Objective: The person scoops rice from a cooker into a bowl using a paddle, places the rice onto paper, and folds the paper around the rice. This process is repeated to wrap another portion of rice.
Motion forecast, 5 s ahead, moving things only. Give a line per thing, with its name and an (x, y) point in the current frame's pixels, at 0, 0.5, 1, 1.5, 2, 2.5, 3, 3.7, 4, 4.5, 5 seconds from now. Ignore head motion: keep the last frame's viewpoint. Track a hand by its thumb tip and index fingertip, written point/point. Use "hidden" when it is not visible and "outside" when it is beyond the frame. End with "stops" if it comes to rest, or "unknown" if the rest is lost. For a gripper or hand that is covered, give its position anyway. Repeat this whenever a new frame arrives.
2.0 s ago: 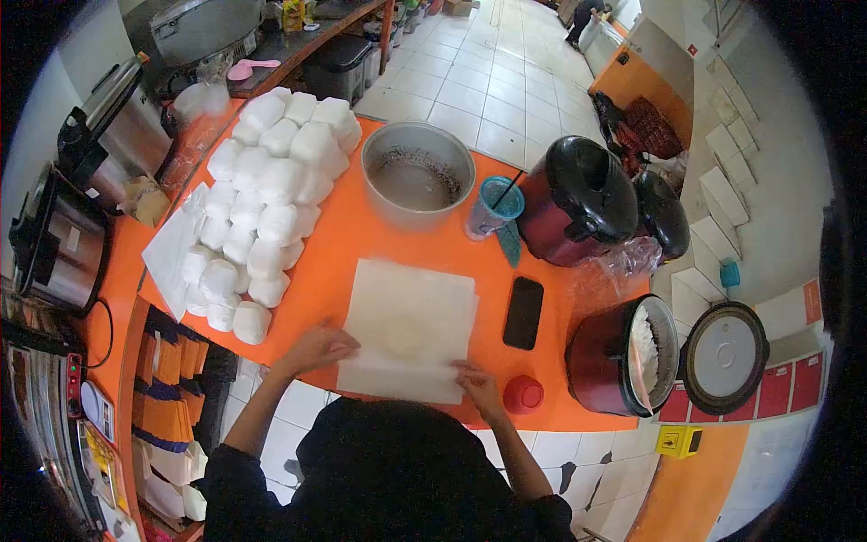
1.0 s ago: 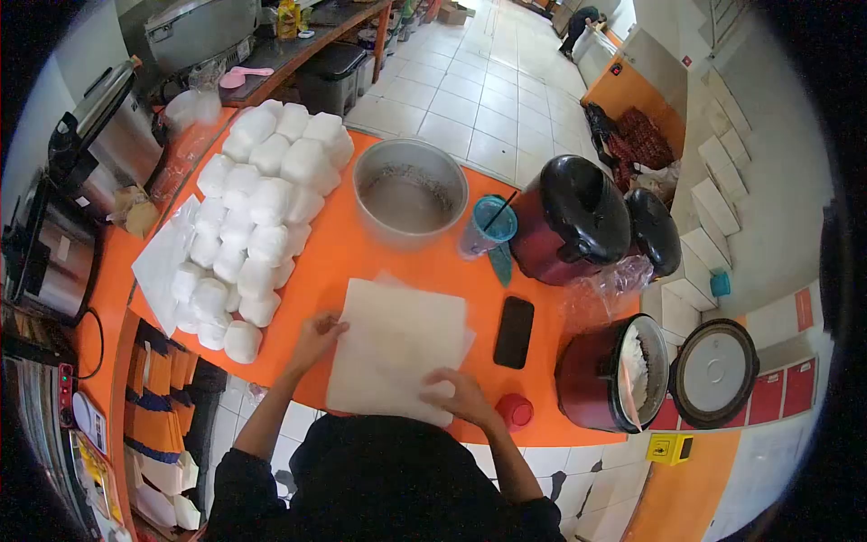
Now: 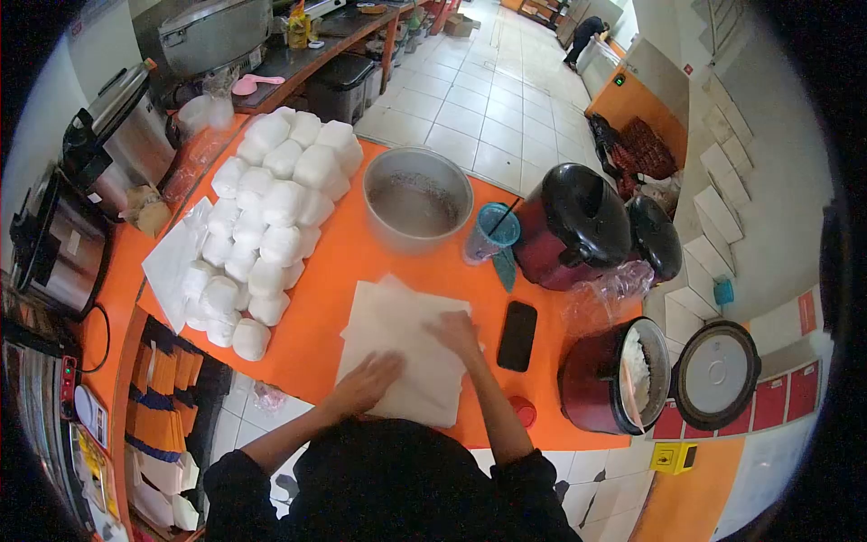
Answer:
white paper rice wrap: (404, 346) (390, 354) (395, 368) (403, 356) (408, 350) (402, 376) (403, 371) (404, 357) (317, 338) (214, 304) (217, 290)
left hand: (385, 385)/(402, 365) (381, 368)/(389, 356) (391, 381)/(411, 367) (417, 373)/(418, 342) (402, 340)/(415, 337) (413, 386)/(419, 369) (417, 362)/(407, 335) (409, 375)/(407, 342) (334, 337)/(327, 326) (254, 301)/(225, 290) (248, 294)/(205, 274)
right hand: (434, 325)/(440, 320) (400, 382)/(400, 364) (423, 392)/(424, 379) (421, 384)/(415, 375) (405, 362)/(411, 345) (408, 403)/(405, 387) (415, 377)/(419, 378) (412, 372)/(407, 367) (347, 396)/(353, 359) (380, 419)/(359, 381) (578, 502)/(551, 484)

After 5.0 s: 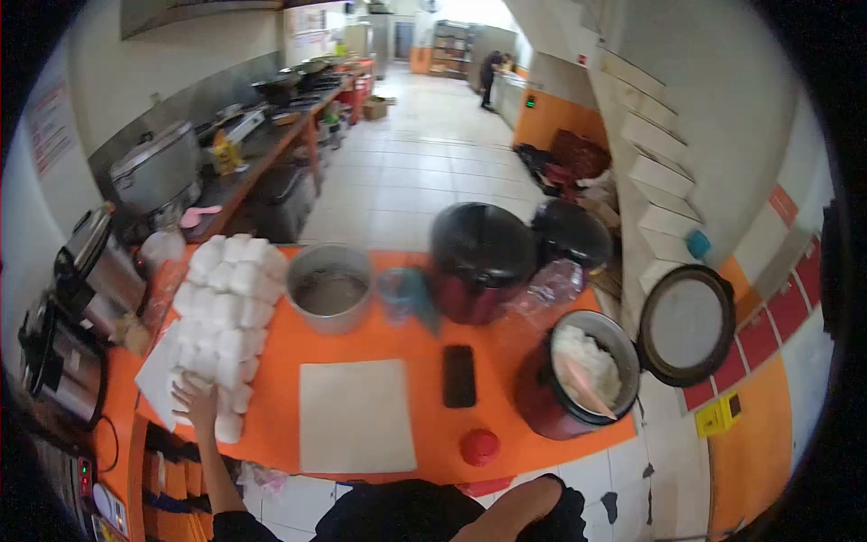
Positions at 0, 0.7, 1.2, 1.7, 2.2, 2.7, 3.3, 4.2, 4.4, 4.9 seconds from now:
small red bowl: (480, 446) (480, 446) (480, 446) (509, 413) (510, 365) (534, 348) (530, 349) (544, 333) (594, 351) (586, 380)
pale pink rice paddle: (584, 382) (584, 382) (584, 382) (609, 344) (576, 329) (597, 372) (594, 362) (590, 386) (616, 358) (599, 398)
white paper rice wrap: (191, 386) (216, 397) (216, 397) (216, 397) (216, 397) (216, 397) (216, 397) (216, 397) (216, 397) hidden
left hand: (216, 388)/(181, 376) (646, 536)/(707, 451) (517, 439)/(520, 399) (528, 429)/(513, 391) (508, 380)/(495, 370) (546, 357)/(511, 343) (537, 358)/(508, 346) (558, 341)/(523, 319) (609, 372)/(599, 322) (589, 401)/(598, 362)
right hand: (442, 497)/(404, 478) (649, 474)/(639, 463) (635, 398)/(634, 388) (636, 345)/(630, 336) (591, 322)/(587, 318) (618, 376)/(612, 368) (602, 358)/(607, 355) (611, 399)/(600, 383) (637, 362)/(635, 352) (611, 392)/(616, 388)

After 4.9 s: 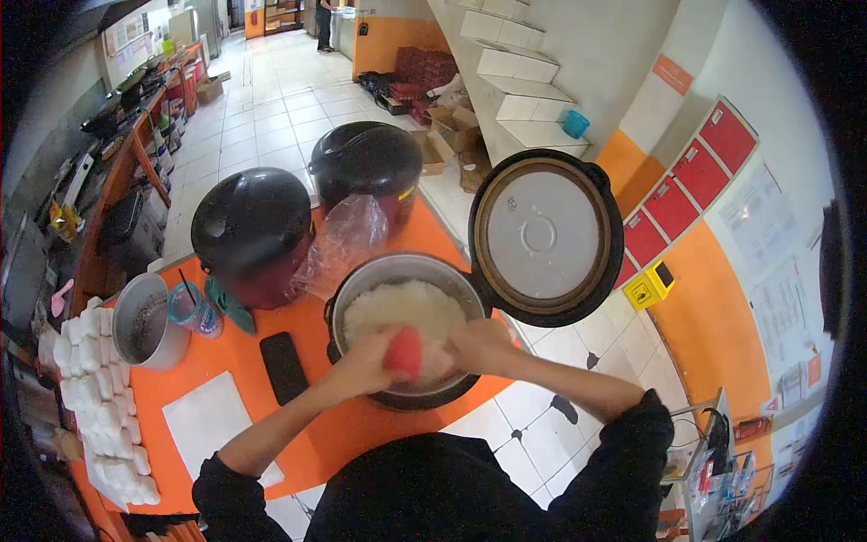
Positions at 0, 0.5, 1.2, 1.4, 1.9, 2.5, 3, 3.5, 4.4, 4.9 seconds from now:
small red bowl: (402, 351) (411, 332) (381, 318) (380, 307) (374, 308) (376, 312) (392, 327) (377, 318) (377, 324) (383, 328)
pale pink rice paddle: (442, 359) (443, 360) (407, 319) (461, 287) (400, 317) (398, 310) (403, 328) (446, 315) (447, 296) (407, 335)
molded portion of white rice: hidden (427, 318) (379, 311) (379, 299) (376, 301) (387, 310) (396, 318) (386, 313) (380, 317) (388, 322)
left hand: (408, 380)/(408, 325) (418, 357)/(403, 297) (402, 351)/(366, 290) (404, 339)/(351, 286) (383, 337)/(355, 296) (389, 332)/(356, 287) (400, 354)/(385, 304) (392, 349)/(375, 291) (389, 352)/(365, 295) (401, 359)/(376, 301)
right hand: (451, 351)/(461, 342) (444, 375)/(448, 365) (439, 364)/(442, 345) (475, 327)/(461, 315) (428, 367)/(424, 362) (435, 351)/(428, 338) (423, 380)/(420, 364) (484, 325)/(475, 317) (476, 334)/(465, 319) (436, 372)/(426, 357)

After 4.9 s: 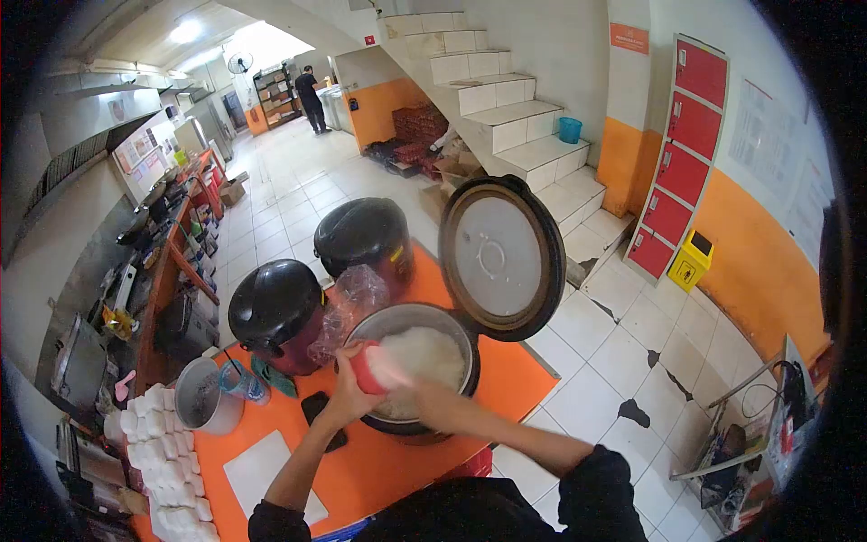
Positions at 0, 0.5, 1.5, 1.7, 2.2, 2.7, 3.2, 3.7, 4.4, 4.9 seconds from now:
small red bowl: (368, 367) (364, 363) (357, 366) (363, 370) (336, 362) (276, 463) (250, 500) (289, 476) (363, 477) (363, 477)
pale pink rice paddle: (390, 370) (381, 359) (385, 358) (409, 332) (409, 344) (411, 401) stops
white paper rice wrap: (266, 477) (266, 477) (266, 477) (266, 477) (266, 477) (266, 477) (266, 477) (266, 477) (273, 495) (282, 493)
molded portion of white rice: (381, 363) (374, 358) (348, 368) (353, 376) (316, 370) (223, 478) (217, 495) (213, 506) (213, 506) hidden
left hand: (394, 391)/(360, 346) (391, 386)/(349, 346) (390, 385)/(335, 353) (393, 390)/(341, 361) (367, 371)/(319, 351) (299, 481)/(250, 450) (273, 522)/(239, 502) (269, 533)/(251, 513) (249, 535)/(250, 532) (240, 507)/(229, 500)
right hand: (416, 397)/(410, 387) (412, 387)/(410, 374) (415, 387)/(409, 371) (427, 371)/(419, 369) (430, 368)/(433, 365) (295, 447)/(276, 448) (258, 512)/(240, 493) (288, 482)/(291, 458) (314, 530)/(311, 523) (293, 484)/(297, 485)

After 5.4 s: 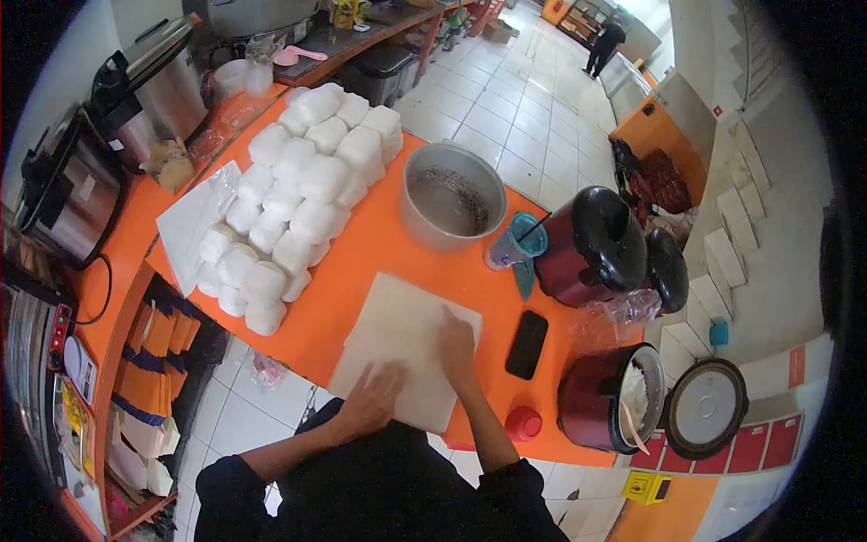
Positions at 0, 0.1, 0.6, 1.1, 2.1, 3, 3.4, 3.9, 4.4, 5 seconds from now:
white paper rice wrap: (409, 350) (409, 348) (407, 356) (409, 368) (412, 374) (407, 358) (415, 348) (404, 366) (410, 359) (403, 362)
left hand: (390, 400)/(403, 373) (390, 401)/(404, 374) (389, 382)/(400, 367) (392, 380)/(416, 369) (412, 392)/(430, 372) (416, 375)/(423, 339) (421, 341)/(421, 338) (408, 378)/(415, 363) (417, 373)/(418, 348) (422, 361)/(394, 347)
right hand: (442, 331)/(445, 313) (439, 328)/(442, 309) (416, 377)/(414, 364) (429, 399)/(429, 381) (427, 396)/(435, 378) (416, 389)/(421, 370) (418, 360)/(420, 351) (409, 378)/(415, 359) (421, 374)/(420, 364) (406, 389)/(407, 384)

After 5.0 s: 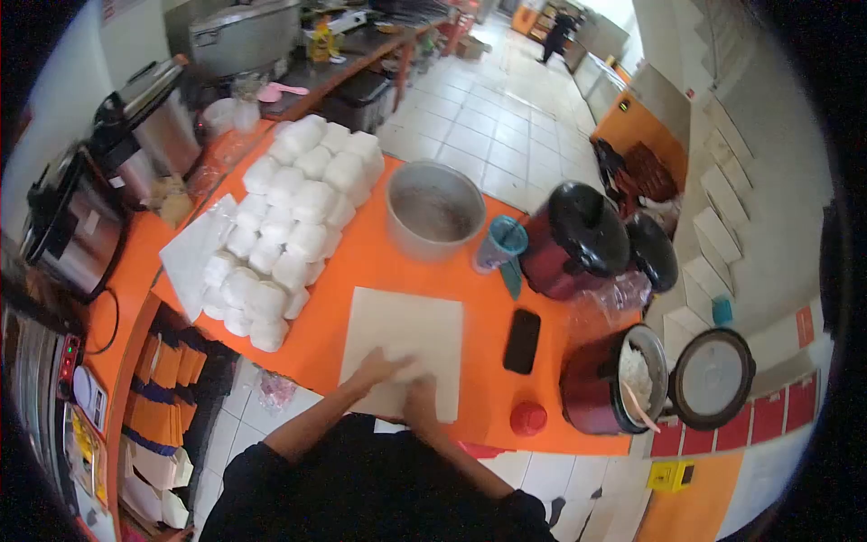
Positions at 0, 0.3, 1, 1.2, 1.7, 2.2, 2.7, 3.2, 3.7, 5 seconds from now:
small red bowl: (528, 417) (528, 417) (528, 417) (528, 417) (530, 418) (537, 347) (590, 328) (574, 355) (583, 359) (596, 355)
pale pink rice paddle: (637, 405) (637, 405) (637, 405) (637, 405) (627, 391) (660, 400) (638, 398) (634, 396) (654, 405) (636, 400)
white paper rice wrap: (404, 369) (394, 358) (239, 242) (227, 230) (242, 242) stops
left hand: (418, 360)/(392, 353) (391, 347)/(405, 346) (236, 229)/(219, 223) (219, 214)/(216, 206) (540, 439)/(565, 416) (568, 358)/(560, 336) (621, 329)/(604, 310) (593, 359)/(580, 340) (607, 360)/(594, 342) (629, 358)/(610, 333)
right hand: (408, 393)/(408, 388) (393, 381)/(391, 372) (396, 411)/(411, 374) (460, 426)/(466, 395) (639, 410)/(641, 401) (671, 399)/(675, 406) (638, 399)/(639, 403) (638, 416)/(636, 409) (662, 412)/(666, 413) (654, 400)/(651, 403)

